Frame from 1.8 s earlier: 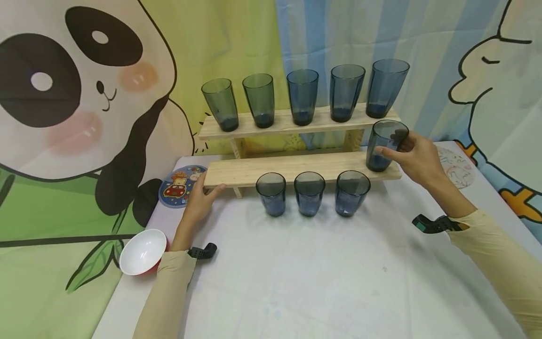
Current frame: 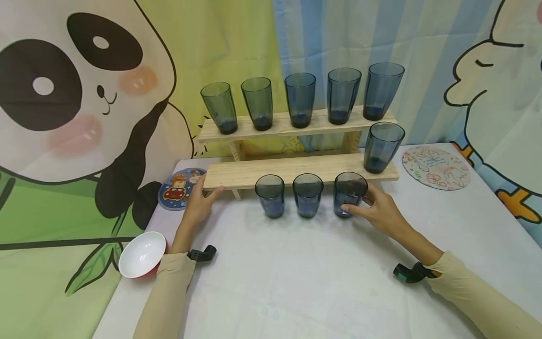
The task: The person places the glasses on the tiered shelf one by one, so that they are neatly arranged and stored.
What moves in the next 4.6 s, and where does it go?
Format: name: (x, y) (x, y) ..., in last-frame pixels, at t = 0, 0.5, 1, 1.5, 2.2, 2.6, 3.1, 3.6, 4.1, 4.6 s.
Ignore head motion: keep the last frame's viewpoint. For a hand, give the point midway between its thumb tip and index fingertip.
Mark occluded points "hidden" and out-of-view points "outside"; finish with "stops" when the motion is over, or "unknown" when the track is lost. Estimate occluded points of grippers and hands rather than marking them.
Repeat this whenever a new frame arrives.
blue translucent glass: (349, 194) (348, 195) (349, 173) (340, 151) stops
right hand: (345, 195) (345, 196) (346, 173) (336, 152) (333, 151) (333, 152) (345, 161) (320, 191) (305, 196) (305, 196)

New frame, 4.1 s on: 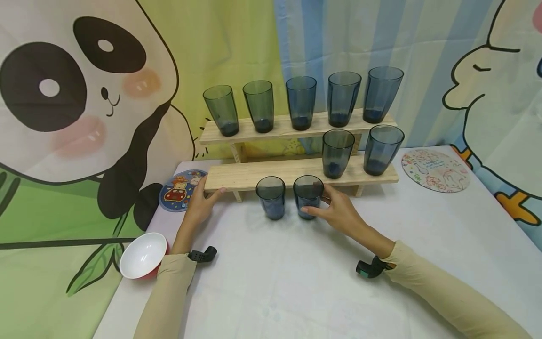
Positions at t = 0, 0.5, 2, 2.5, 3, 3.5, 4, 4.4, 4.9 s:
blue translucent glass: (308, 197) (308, 196) (291, 155) stops
blue translucent glass: (272, 198) (272, 198) (272, 198) (272, 198) (272, 198) (272, 198) (271, 198) (265, 197) (249, 169)
right hand: (306, 198) (305, 198) (289, 158) (286, 157) (297, 161) (282, 195) (269, 196) (262, 195) (246, 167)

